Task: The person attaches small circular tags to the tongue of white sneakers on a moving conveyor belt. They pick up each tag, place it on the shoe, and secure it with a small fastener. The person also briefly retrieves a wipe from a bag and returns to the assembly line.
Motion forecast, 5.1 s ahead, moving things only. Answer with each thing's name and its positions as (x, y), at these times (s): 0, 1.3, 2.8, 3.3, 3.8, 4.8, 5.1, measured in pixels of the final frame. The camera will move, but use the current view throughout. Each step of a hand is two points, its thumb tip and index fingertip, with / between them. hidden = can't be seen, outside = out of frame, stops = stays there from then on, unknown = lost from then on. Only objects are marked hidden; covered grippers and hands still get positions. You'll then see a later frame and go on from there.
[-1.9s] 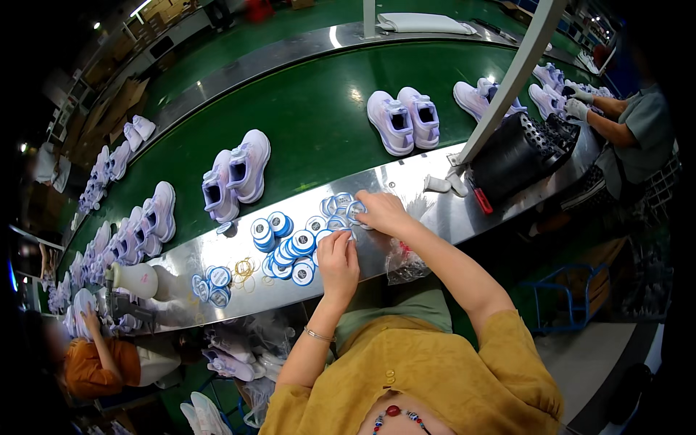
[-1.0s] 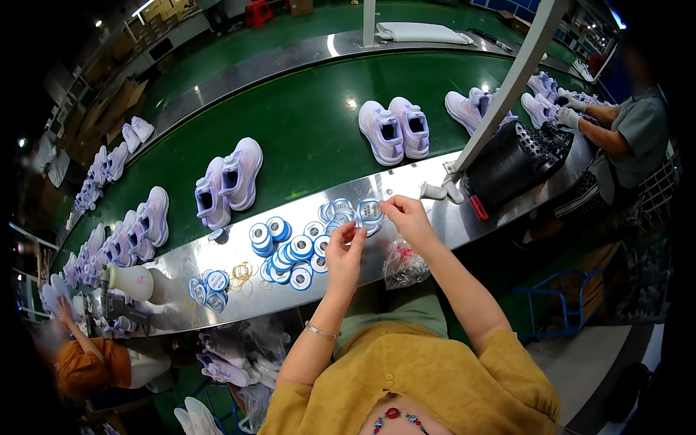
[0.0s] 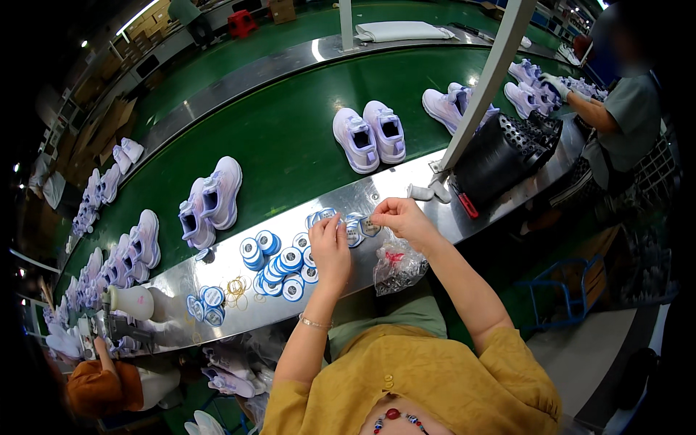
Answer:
round blue and white tag: (370, 226) (352, 293) (326, 253) (326, 257) hidden hidden hidden
left hand: (344, 225)/(338, 216) (343, 281)/(349, 287) (319, 247)/(321, 248) (319, 253)/(323, 252) (326, 257)/(328, 250) (341, 185)/(337, 183) (339, 180)/(340, 181)
right hand: (371, 217)/(373, 216) (353, 287)/(355, 283) (341, 251)/(346, 252) (336, 249)/(343, 252) (338, 257)/(338, 253) (367, 187)/(367, 186) (357, 189)/(357, 184)

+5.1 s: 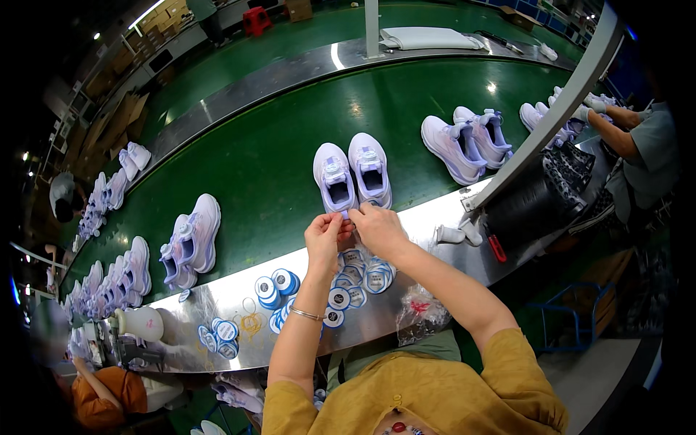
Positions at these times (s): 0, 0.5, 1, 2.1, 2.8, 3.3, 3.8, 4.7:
round blue and white tag: hidden (357, 217) (358, 220) (342, 226) (339, 231) hidden hidden hidden
white fabric finger sleeve: (449, 235) (449, 235) (449, 235) (449, 235) (455, 223) (458, 216) (445, 247) (426, 262)
left hand: (339, 214)/(341, 214) (350, 216)/(353, 211) (351, 215)/(351, 217) (336, 223)/(332, 197) (320, 242)/(317, 229) (375, 257)/(376, 245) (419, 275)/(403, 232) (430, 299)/(409, 242)
right hand: (359, 224)/(359, 219) (364, 212)/(358, 204) (360, 209)/(357, 206) (341, 219)/(343, 218) (443, 206)/(440, 198) (464, 221)/(462, 216) (445, 250)/(441, 240) (421, 277)/(419, 266)

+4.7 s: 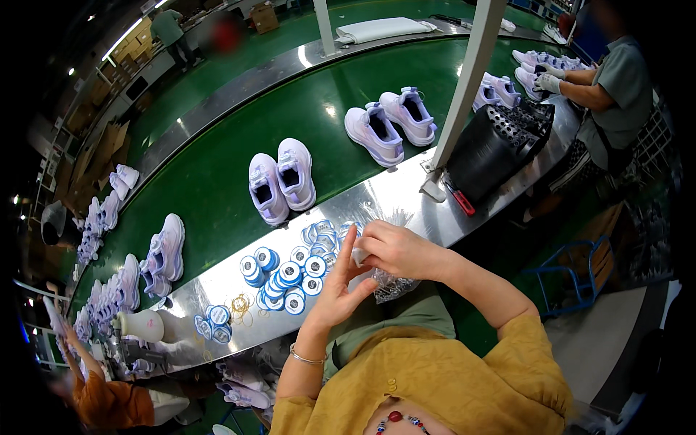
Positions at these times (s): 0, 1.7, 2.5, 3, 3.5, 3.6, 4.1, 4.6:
white fabric finger sleeve: (360, 246) (350, 222) (355, 236) (354, 239) (339, 229) (343, 224) (341, 211) (346, 204)
white fabric finger sleeve: (434, 191) (404, 225) (371, 266) (366, 277) (355, 261) (358, 258) hidden hidden
left hand: (376, 281)/(351, 229) (365, 242)/(365, 229) (373, 264)/(357, 225) (371, 271)/(348, 225) (361, 259)/(335, 215) (362, 256)/(337, 211) (355, 242)/(333, 199) (361, 240)/(340, 193)
right hand: (369, 261)/(365, 251) (410, 224)/(409, 220) (376, 259)/(372, 256) (370, 270)/(372, 266) (359, 254)/(364, 250) (365, 251)/(368, 247) (353, 251)/(352, 246) (358, 242)/(359, 240)

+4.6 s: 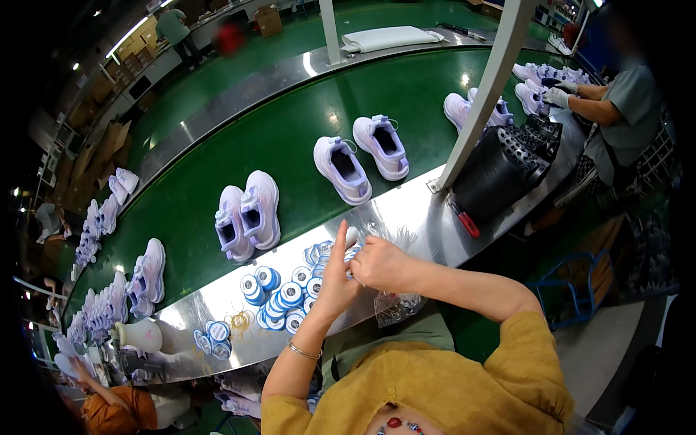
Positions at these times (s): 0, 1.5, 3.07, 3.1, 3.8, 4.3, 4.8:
white fabric finger sleeve: (351, 236) (302, 174) (278, 165) (276, 163) (294, 158) (289, 156) (284, 154)
white fabric finger sleeve: hidden (323, 178) (291, 175) (290, 172) (309, 170) (303, 168) (302, 170)
white and lavender sneaker: (341, 170) (309, 136) (297, 132) (297, 132) (291, 131) (288, 132) (284, 134)
left hand: (365, 271)/(345, 222) (319, 182)/(311, 159) (296, 172)/(293, 159) (296, 170)/(293, 157) (303, 171)/(310, 158) (300, 170)/(307, 157) (292, 171)/(300, 156)
right hand: (362, 273)/(363, 271) (329, 154)/(318, 151) (316, 173)/(319, 173) (316, 173)/(319, 173) (312, 178)/(314, 178) (307, 179)/(309, 178) (302, 181)/(303, 180)

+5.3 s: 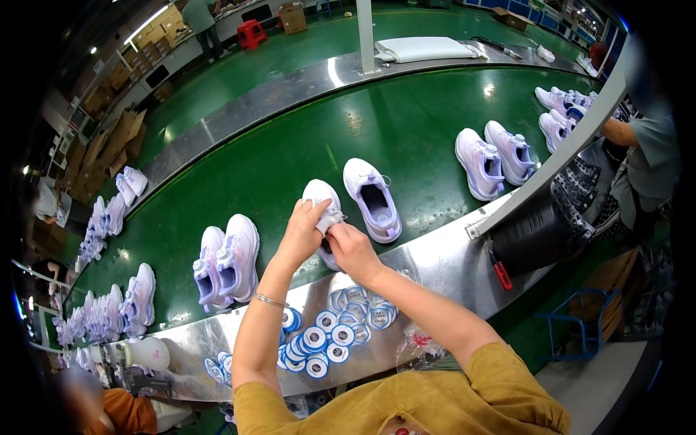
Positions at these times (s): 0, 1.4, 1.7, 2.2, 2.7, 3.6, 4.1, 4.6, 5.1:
white fabric finger sleeve: (327, 223) (319, 227) (300, 231) (322, 222) (287, 207) (327, 227) (320, 231) (303, 236) (301, 243)
white and lavender sneaker: (325, 219) (318, 225) (294, 232) (319, 226) (314, 227) (323, 223) (316, 226) (314, 226) (309, 229)
left hand: (319, 223)/(330, 200) (312, 227)/(320, 209) (288, 233)/(291, 220) (312, 224)/(312, 206) (294, 214)/(296, 196) (313, 229)/(318, 214) (311, 231)/(309, 221) (303, 236)/(317, 216) (308, 245)/(315, 220)

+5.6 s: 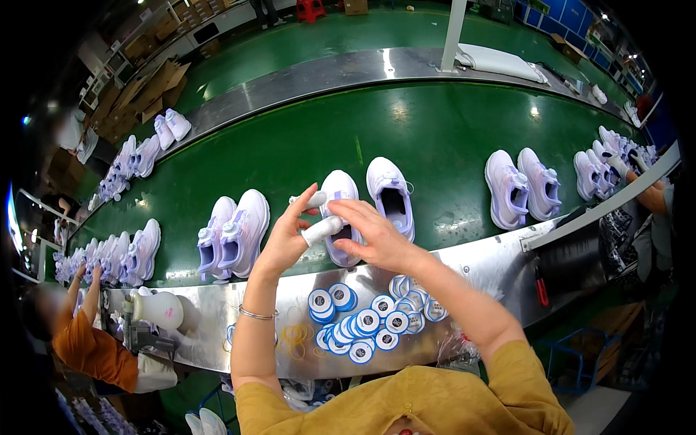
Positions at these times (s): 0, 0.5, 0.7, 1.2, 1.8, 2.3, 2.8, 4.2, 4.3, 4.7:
white fabric finger sleeve: (311, 200) (315, 226) (317, 238) (310, 249) (305, 263) (284, 199) (287, 193) hidden hidden (274, 204)
white fabric finger sleeve: (322, 229) (326, 282) (335, 296) (328, 306) (320, 317) (313, 216) (310, 219) (310, 220) (307, 223) (303, 226)
white and lavender sneaker: (343, 215) (343, 215) (343, 215) (343, 215) (343, 215) (320, 213) (316, 212) (310, 215) (309, 215) (302, 216)
left hand: (328, 231)/(316, 186) (346, 278)/(335, 212) (337, 284)/(337, 220) (342, 302)/(333, 254) (326, 303)/(319, 251) (303, 216)/(301, 204) (308, 217)/(310, 203) (300, 222)/(298, 213) (299, 223)/(301, 210) (301, 219)/(288, 212)
right hand: (338, 239)/(335, 212) (341, 287)/(340, 277) (337, 292)/(337, 284) (328, 339)/(328, 318) (328, 313)/(325, 303) (311, 259)/(325, 250) (309, 260)/(324, 255) (300, 265)/(312, 258) (300, 265)/(312, 259) (295, 266)/(308, 260)

